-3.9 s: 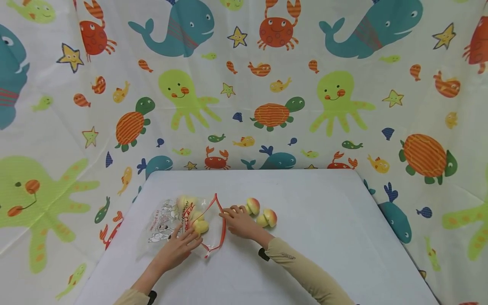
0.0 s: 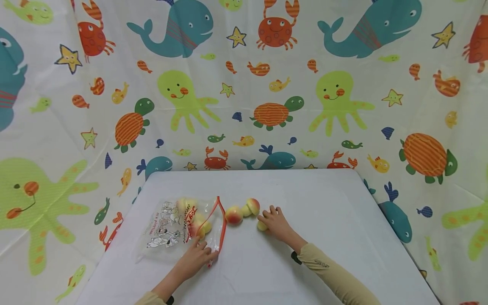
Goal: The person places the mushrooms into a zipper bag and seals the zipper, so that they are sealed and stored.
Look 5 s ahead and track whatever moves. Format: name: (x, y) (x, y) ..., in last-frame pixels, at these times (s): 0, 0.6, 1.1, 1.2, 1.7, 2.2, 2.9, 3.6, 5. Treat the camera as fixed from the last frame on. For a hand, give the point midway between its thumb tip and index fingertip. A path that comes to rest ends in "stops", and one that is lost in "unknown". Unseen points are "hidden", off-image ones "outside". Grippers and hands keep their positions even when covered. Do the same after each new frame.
yellow and red toy mushroom: (264, 223) (262, 224) (259, 227) (258, 227) (255, 229) (251, 233) (246, 234) (241, 235) (226, 231)
right hand: (258, 225) (255, 226) (252, 231) (251, 231) (247, 232) (242, 233) (236, 236) (230, 237) (223, 234)

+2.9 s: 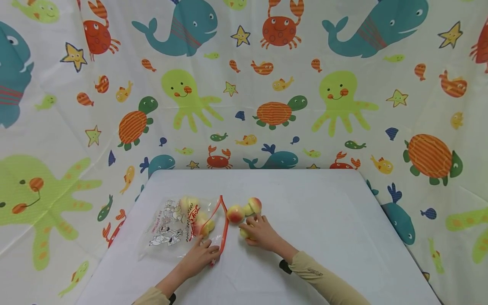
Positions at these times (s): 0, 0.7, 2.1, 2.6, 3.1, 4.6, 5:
yellow and red toy mushroom: (248, 233) (243, 234) (228, 229) (222, 227) (219, 225) (222, 225) (222, 221)
right hand: (238, 235) (232, 236) (225, 233) (219, 231) (218, 229) (222, 232) (221, 226)

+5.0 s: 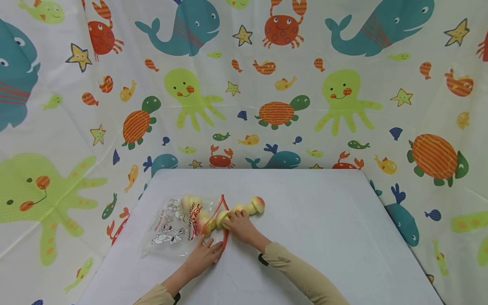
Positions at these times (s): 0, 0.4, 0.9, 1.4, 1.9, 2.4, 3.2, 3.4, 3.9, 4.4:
yellow and red toy mushroom: (223, 220) (222, 220) (221, 219) (219, 218) (215, 216) (211, 215) (209, 214) stops
left hand: (214, 253) (214, 253) (214, 252) (214, 253) (214, 252) (214, 251) (205, 238) (204, 239) (203, 241) (200, 238)
right hand: (223, 225) (224, 224) (221, 228) (219, 229) (217, 228) (215, 225) stops

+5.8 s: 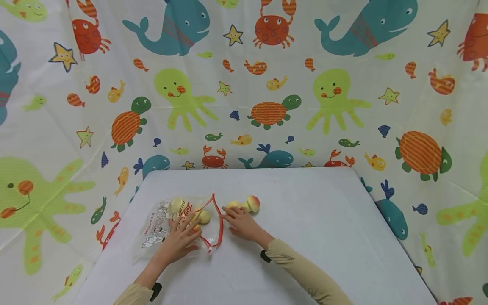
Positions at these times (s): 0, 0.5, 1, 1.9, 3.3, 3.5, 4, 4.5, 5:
yellow and red toy mushroom: (252, 204) (252, 204) (252, 204) (249, 206) (251, 207) (251, 207) (252, 210) (254, 212) (256, 214)
left hand: (194, 243) (195, 243) (195, 243) (195, 243) (197, 251) stops
right hand: (220, 223) (232, 214) (240, 207) (242, 205) (247, 208) (246, 209) (246, 212) (247, 214) (248, 216)

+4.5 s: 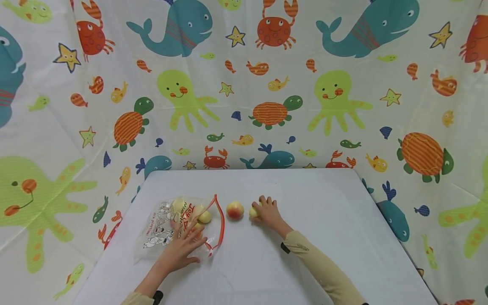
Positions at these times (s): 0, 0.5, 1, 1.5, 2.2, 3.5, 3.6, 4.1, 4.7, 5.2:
yellow and red toy mushroom: (255, 212) (257, 214) (255, 214) (253, 217) (249, 220) (241, 226) (240, 226) (233, 229) (224, 227) (220, 227)
yellow and red toy mushroom: (235, 211) (235, 211) (235, 211) (235, 211) (235, 211) (238, 209) (239, 210) (245, 208) stops
left hand: (199, 253) (199, 253) (200, 253) (201, 253) (201, 252) (201, 252) (201, 253) (202, 254) (205, 259) (207, 260)
right hand: (248, 215) (249, 217) (247, 219) (245, 222) (243, 223) (240, 230) (240, 231) (235, 234) (224, 233) (219, 232)

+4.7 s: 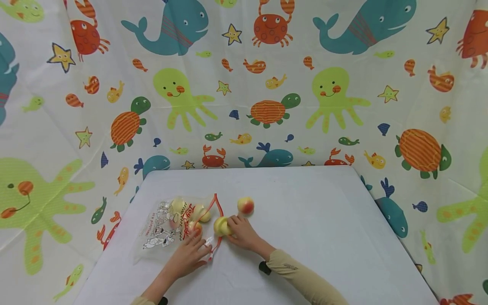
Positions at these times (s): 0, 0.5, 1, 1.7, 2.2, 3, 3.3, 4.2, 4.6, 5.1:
yellow and red toy mushroom: (223, 226) (219, 226) (216, 226) (214, 227) (215, 229) (215, 229) (213, 229) (208, 227) stops
right hand: (223, 232) (218, 232) (216, 231) (213, 233) (215, 236) (221, 239) (220, 238) (213, 237) (209, 238) (208, 238)

